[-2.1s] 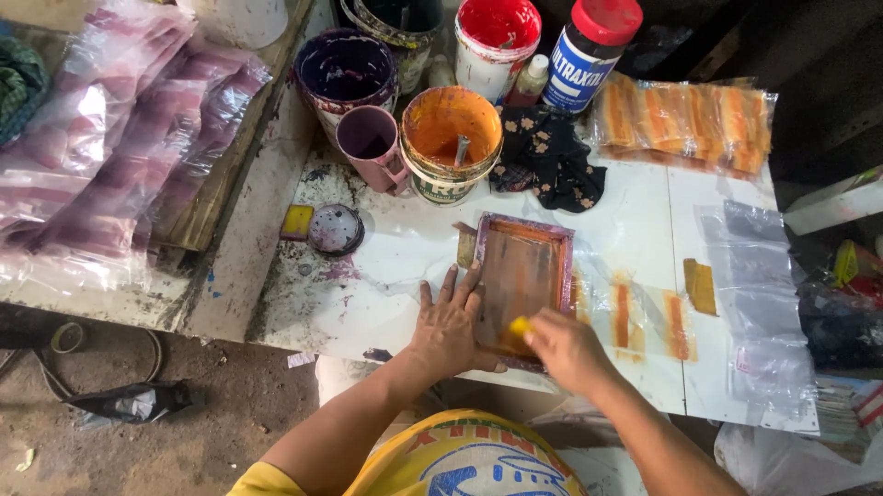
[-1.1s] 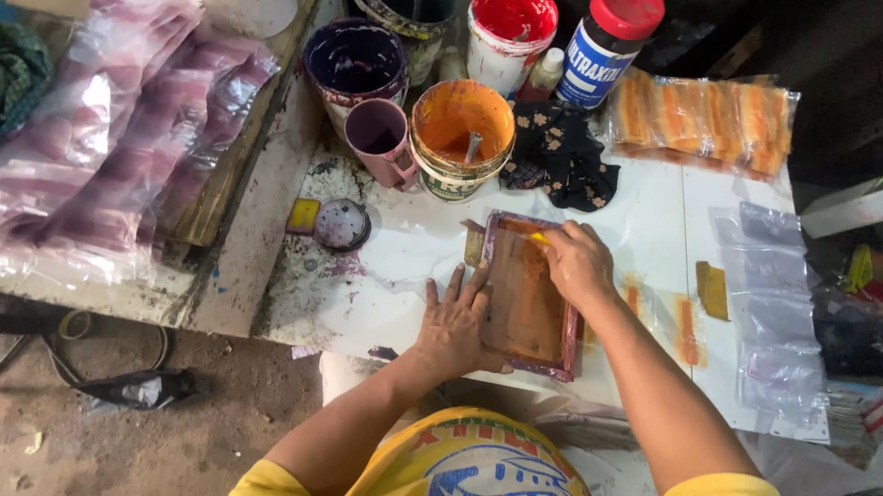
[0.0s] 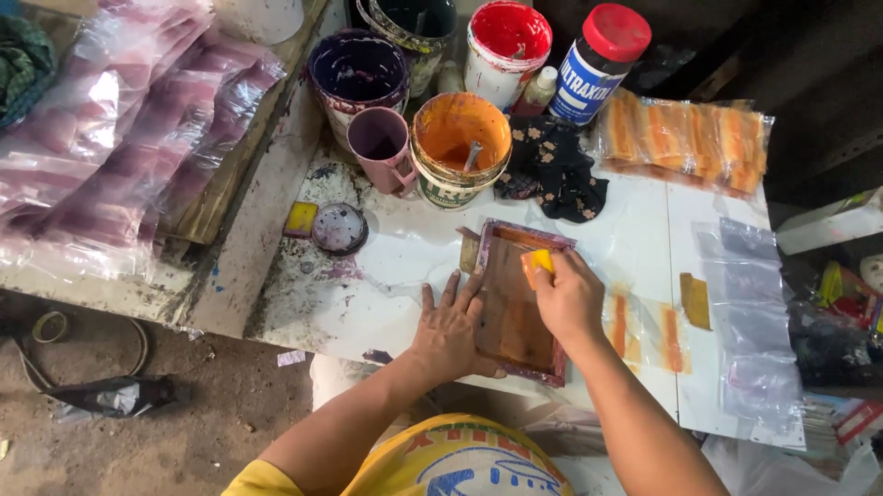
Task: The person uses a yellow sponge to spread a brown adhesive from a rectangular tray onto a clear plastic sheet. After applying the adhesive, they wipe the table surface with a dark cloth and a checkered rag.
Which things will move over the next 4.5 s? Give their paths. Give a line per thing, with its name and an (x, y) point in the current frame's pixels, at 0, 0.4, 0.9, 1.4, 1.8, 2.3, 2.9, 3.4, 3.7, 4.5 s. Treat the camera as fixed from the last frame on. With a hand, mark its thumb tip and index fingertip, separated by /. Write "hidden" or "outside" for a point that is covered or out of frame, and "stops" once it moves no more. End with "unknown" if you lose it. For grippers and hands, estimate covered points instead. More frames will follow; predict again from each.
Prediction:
yellow sponge squeegee: (539, 260) (528, 262) (526, 240) (502, 340) (540, 282) (529, 257) (529, 286) (509, 339) (537, 278) (518, 261)
right hand: (539, 268)/(545, 266) (529, 272)/(536, 265) (536, 250)/(533, 242) (517, 342)/(509, 344) (548, 285)/(549, 292) (530, 265)/(534, 264) (532, 292)/(533, 293) (515, 350)/(517, 345) (535, 290)/(538, 292) (526, 263)/(520, 264)

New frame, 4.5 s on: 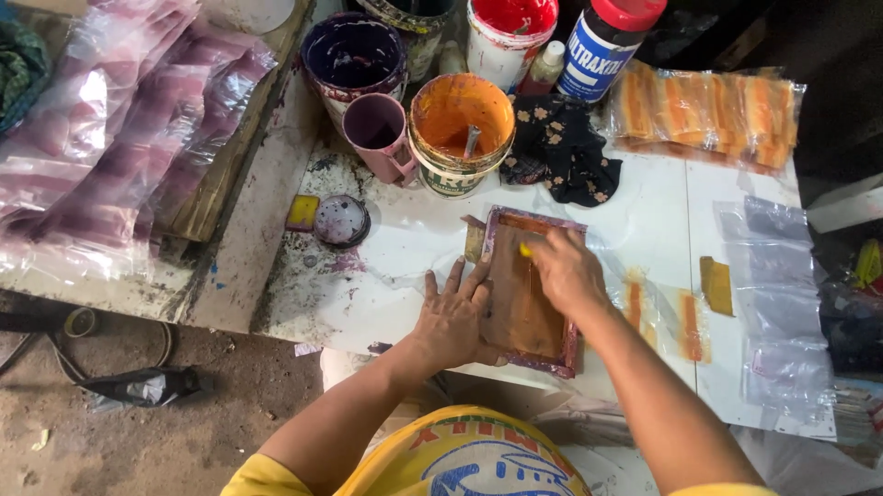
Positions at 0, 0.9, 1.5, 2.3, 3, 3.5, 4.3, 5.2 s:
yellow sponge squeegee: (526, 249) (537, 252) (540, 242) (510, 351) (529, 234) (518, 344) (539, 247) (538, 284)
left hand: (505, 361)/(488, 287) (502, 359)/(488, 284) (497, 360)/(488, 286) (497, 365)/(489, 266) (498, 361)/(488, 278) stops
right hand: (534, 251)/(528, 252) (540, 257)/(546, 256) (547, 247)/(547, 246) (522, 351)/(524, 354) (536, 243)/(536, 235) (541, 349)/(524, 341) (542, 255)/(549, 253) (546, 291)/(543, 298)

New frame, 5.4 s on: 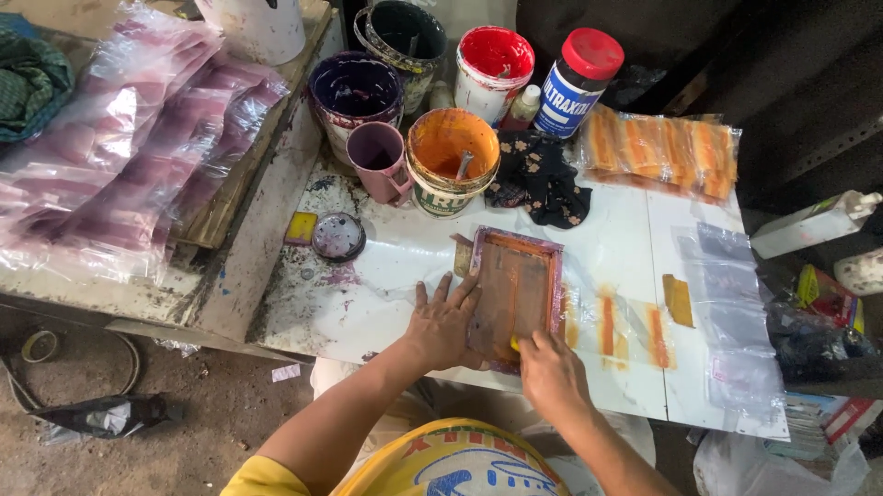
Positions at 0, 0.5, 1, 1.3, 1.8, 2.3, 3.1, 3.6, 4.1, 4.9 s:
yellow sponge squeegee: (516, 344) (519, 245) (502, 354) (506, 323) (518, 264) (515, 250) (499, 347) (515, 268) (511, 331) (528, 262)
right hand: (527, 356)/(519, 344) (528, 254)/(527, 248) (511, 364)/(513, 364) (505, 333)/(514, 342) (522, 272)/(528, 268) (522, 262)/(522, 252) (506, 350)/(511, 354) (522, 275)/(523, 273) (511, 344)/(513, 344) (532, 270)/(538, 271)

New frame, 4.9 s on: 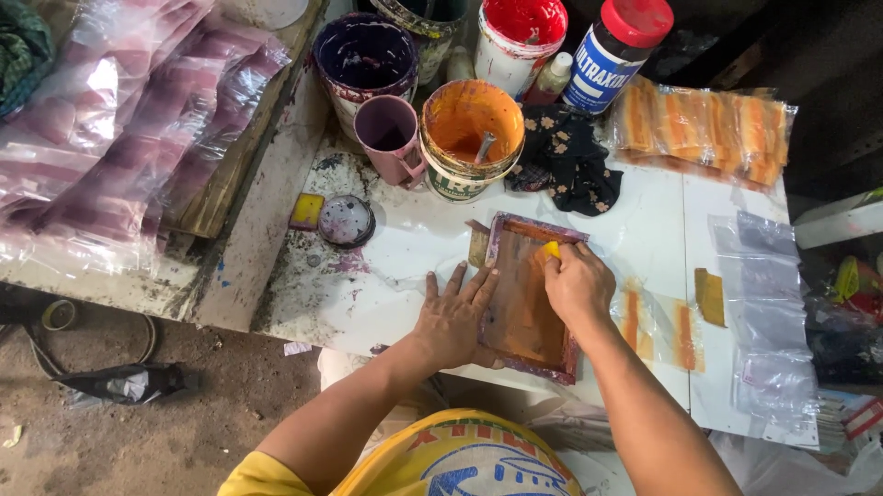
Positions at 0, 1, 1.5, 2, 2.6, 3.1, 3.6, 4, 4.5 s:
yellow sponge squeegee: (549, 251) (523, 322) (535, 275) (543, 291) (548, 253) (546, 241) (533, 346) (539, 240) (521, 348)
right hand: (553, 260)/(559, 260) (532, 333)/(533, 337) (539, 280)/(540, 283) (548, 301)/(553, 303) (550, 264)/(558, 261) (558, 251)/(559, 251) (551, 364)/(540, 349) (546, 253)/(549, 244) (535, 364)/(527, 351)

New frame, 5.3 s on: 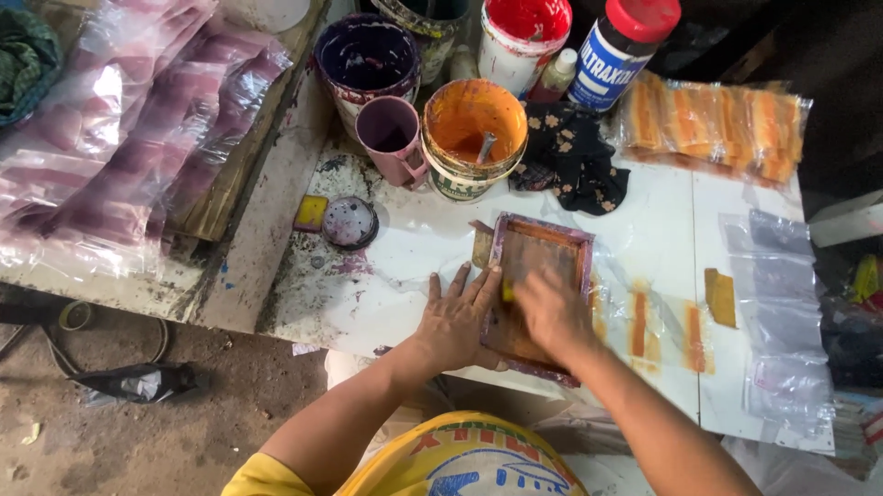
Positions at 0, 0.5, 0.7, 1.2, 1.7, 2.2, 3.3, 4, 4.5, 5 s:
yellow sponge squeegee: (508, 291) (556, 265) (546, 235) (522, 357) (550, 254) (553, 241) (545, 243) (523, 323) (535, 284) (519, 363)
right hand: (518, 293)/(514, 297) (564, 270)/(565, 273) (555, 245)/(556, 239) (530, 365)/(528, 363) (549, 265)/(557, 266) (557, 250)/(562, 248) (553, 251)/(556, 247) (529, 330)/(532, 333) (540, 291)/(542, 292) (531, 370)/(525, 359)

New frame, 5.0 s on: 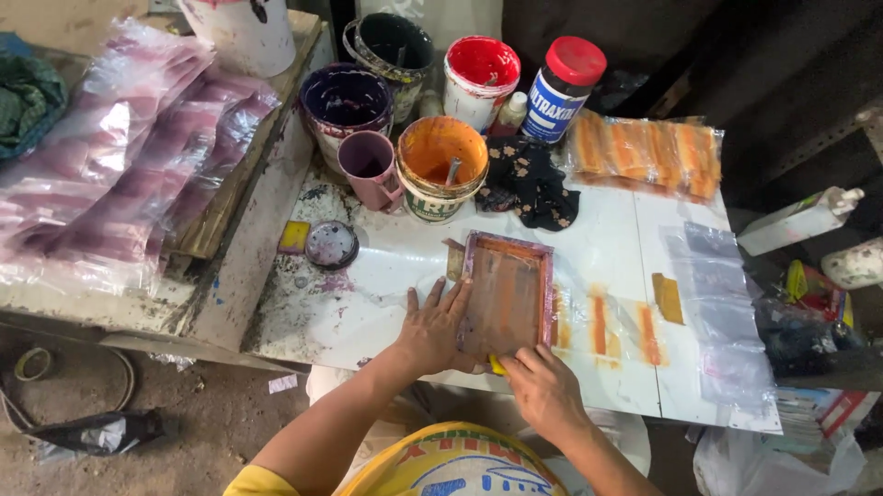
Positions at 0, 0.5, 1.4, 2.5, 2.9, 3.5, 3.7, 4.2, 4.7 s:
yellow sponge squeegee: (497, 364) (504, 364) (498, 372) (369, 381) (333, 346) (337, 342) (336, 342) (317, 342) (317, 342)
rectangular purple-edged screen frame (tray): (506, 302) (504, 303) (497, 309) (383, 312) (339, 283) (345, 277) (343, 278) (327, 278) (330, 278)
left hand: (486, 370)/(470, 282) (450, 312)/(441, 265) (458, 289)/(446, 292) (340, 288)/(331, 300) (298, 258)/(281, 264) (314, 257)/(284, 259) (312, 259)/(289, 261) (288, 255)/(274, 260) (470, 289)/(464, 272)
right hand: (508, 369)/(502, 359) (625, 372)/(636, 352) (651, 353)/(659, 341) (648, 355)/(655, 344) (649, 353)/(656, 341) (647, 352)/(658, 338) (646, 353)/(662, 338) (649, 351)/(663, 336) (656, 349)/(660, 337)

